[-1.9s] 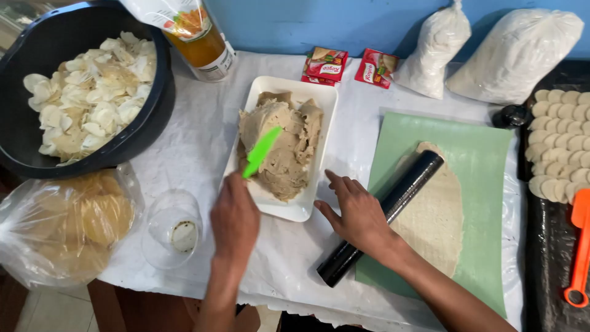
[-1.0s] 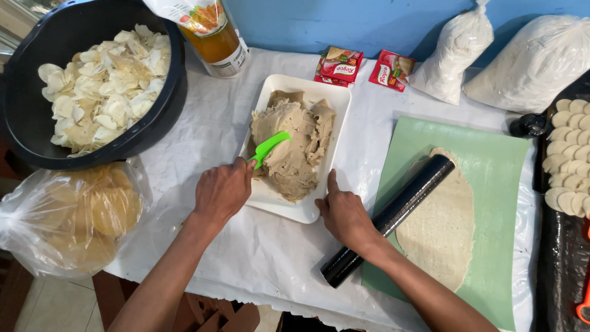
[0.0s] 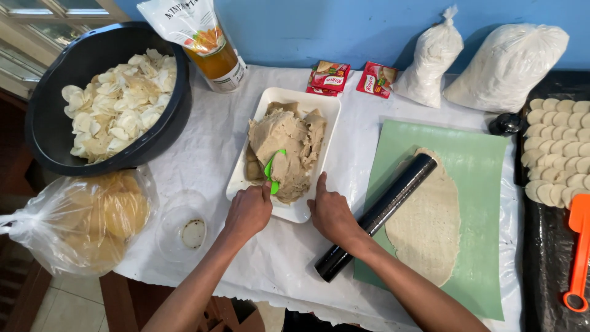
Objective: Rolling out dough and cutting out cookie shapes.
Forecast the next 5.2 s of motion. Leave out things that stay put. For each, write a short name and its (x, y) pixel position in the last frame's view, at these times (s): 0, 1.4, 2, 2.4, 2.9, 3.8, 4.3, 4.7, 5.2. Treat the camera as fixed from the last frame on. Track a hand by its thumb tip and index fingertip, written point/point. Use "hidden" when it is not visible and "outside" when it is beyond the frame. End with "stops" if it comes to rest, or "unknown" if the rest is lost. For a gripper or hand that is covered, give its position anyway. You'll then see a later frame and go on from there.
green plastic spatula: (270, 172) (343, 222) (445, 269) (431, 257) (421, 272) (327, 178) (312, 180) stops
black rolling pin: (377, 217) (377, 217) (377, 217) (377, 217) (377, 217) (377, 217) (361, 199) (360, 205) (422, 245)
small lump of dough: (280, 167) (366, 196) (487, 246) (476, 244) (456, 250) (461, 239) stops
left hand: (269, 183)/(264, 207) (336, 225)/(331, 248) (436, 280)/(431, 278) (413, 301)/(418, 253) (401, 316)/(415, 272) (323, 214)/(321, 184) (372, 230)/(361, 209) (357, 229)/(343, 206) (394, 253)/(418, 231)
right hand: (311, 204)/(327, 175) (401, 260)/(408, 235) (478, 310)/(500, 295) (458, 301)/(483, 283) (448, 302)/(474, 285) (445, 299)/(470, 284) (438, 297)/(465, 280) (442, 298)/(466, 278) (487, 271)/(504, 245)

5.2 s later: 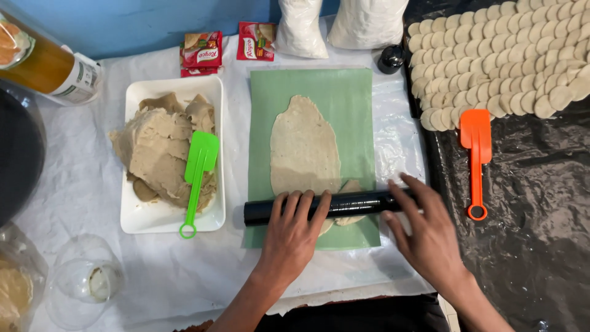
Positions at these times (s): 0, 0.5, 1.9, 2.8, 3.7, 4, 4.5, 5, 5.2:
black rolling pin: (330, 206) (337, 180) (341, 201) (341, 207) (346, 229) (347, 212) (353, 248) (350, 230) (349, 212)
left hand: (308, 221)/(324, 192) (335, 171)/(319, 137) (342, 191)/(336, 157) (333, 224)/(324, 187) (340, 245)/(324, 207) (343, 208)/(324, 170) (328, 269)/(332, 246) (339, 247)/(321, 208) (343, 205)/(322, 170)
right hand: (392, 211)/(401, 182) (374, 164)/(384, 132) (384, 174)/(395, 141) (382, 192)/(389, 160) (385, 233)/(394, 193) (385, 197)/(392, 161) (401, 263)/(399, 233) (382, 242)/(399, 203) (381, 204)/(396, 168)

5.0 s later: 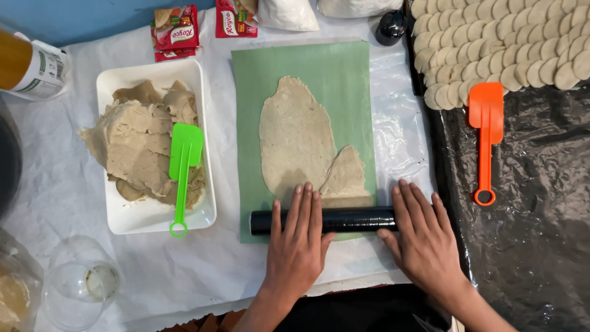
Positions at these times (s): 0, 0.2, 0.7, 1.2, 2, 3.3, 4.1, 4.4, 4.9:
black rolling pin: (346, 219) (345, 201) (347, 227) (342, 199) (347, 196) (346, 175) (345, 191) (340, 183) (341, 217)
left hand: (335, 235)/(315, 195) (339, 191)/(316, 154) (315, 245)/(323, 217) (327, 215)/(314, 179) (333, 207)/(311, 165) (325, 202)/(317, 167) (298, 216)/(327, 185) (318, 198)/(318, 166) (322, 233)/(316, 203)
right hand: (380, 229)/(399, 187) (380, 189)/(396, 150) (386, 240)/(392, 204) (378, 210)/(389, 168) (380, 200)/(398, 159) (398, 186)/(403, 179) (383, 205)/(393, 169) (381, 202)/(387, 162) (390, 233)/(394, 201)

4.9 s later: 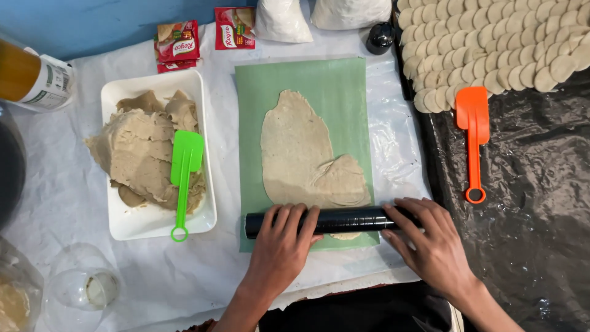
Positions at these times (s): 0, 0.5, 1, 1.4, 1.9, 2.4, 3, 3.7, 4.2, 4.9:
black rolling pin: (337, 220) (340, 193) (343, 205) (334, 182) (337, 181) (350, 218) (335, 233) (334, 186) (332, 182) (332, 189)
green mat: (306, 153) (306, 153) (306, 153) (306, 153) (312, 169) (327, 208) (314, 198) stops
flat dough sheet: (297, 159) (297, 159) (297, 159) (297, 159) (312, 182) (329, 224) (324, 210) stops
left hand: (320, 237)/(313, 208) (325, 182)/(309, 146) (327, 216)/(309, 181) (324, 158)/(300, 125) (332, 164)/(317, 142) (343, 238)/(334, 207) (324, 248)/(314, 216) (327, 141)/(291, 108) (330, 201)/(323, 169) (334, 183)/(313, 147)
right hand: (386, 235)/(389, 203) (379, 175)/(387, 139) (373, 212)/(386, 176) (366, 150)/(377, 117) (356, 98)/(369, 63) (367, 133)/(365, 100) (379, 241)/(379, 211) (365, 135)/(379, 100) (388, 131)/(385, 121) (368, 180)/(377, 143)

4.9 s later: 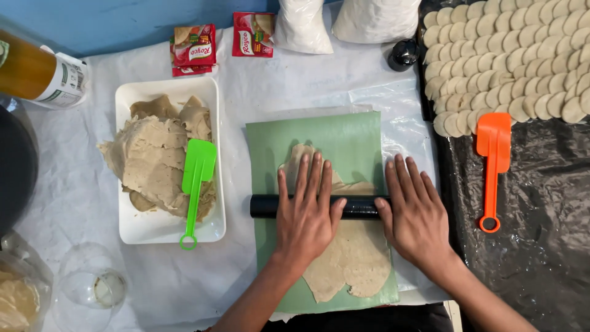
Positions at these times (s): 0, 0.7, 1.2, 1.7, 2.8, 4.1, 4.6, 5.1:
black rolling pin: (341, 207) (342, 174) (340, 207) (339, 194) (338, 159) (336, 149) (337, 189) (326, 142)
left hand: (344, 200)/(324, 162) (344, 155)/(330, 128) (337, 226)/(328, 196) (335, 179)/(314, 145) (341, 178)/(334, 147) (323, 170)/(315, 139) (324, 207)/(311, 173) (315, 104)/(286, 66)
right hand: (379, 200)/(391, 162) (369, 120)/(370, 113) (380, 216)/(390, 185) (373, 177)/(382, 140) (399, 128)/(400, 118) (405, 89)/(397, 93) (370, 199)/(376, 164) (364, 99)/(375, 65)

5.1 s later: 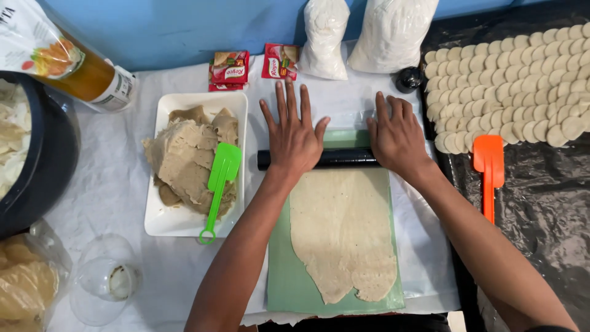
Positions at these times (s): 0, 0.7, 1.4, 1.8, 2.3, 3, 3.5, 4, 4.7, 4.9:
green plastic spatula: (220, 183) (220, 183) (220, 183) (220, 183) (221, 177) (139, 154) (166, 155) (189, 170) (192, 168) (201, 174)
black rolling pin: (336, 158) (326, 123) (284, 159) (281, 150) stops
left hand: (329, 122)/(306, 89) (326, 152)/(308, 125) (293, 178)/(274, 163) (220, 192)/(195, 183) (209, 206)/(195, 201) (145, 169)/(138, 173) (172, 170)/(166, 182) (191, 177)/(192, 195) (193, 176)/(189, 194) (201, 182)/(202, 203)
right hand: (371, 121)/(382, 94) (422, 112)/(423, 105) (430, 137)/(445, 114) (394, 180)/(406, 154) (279, 209)/(279, 185) (241, 208)/(250, 174) stops

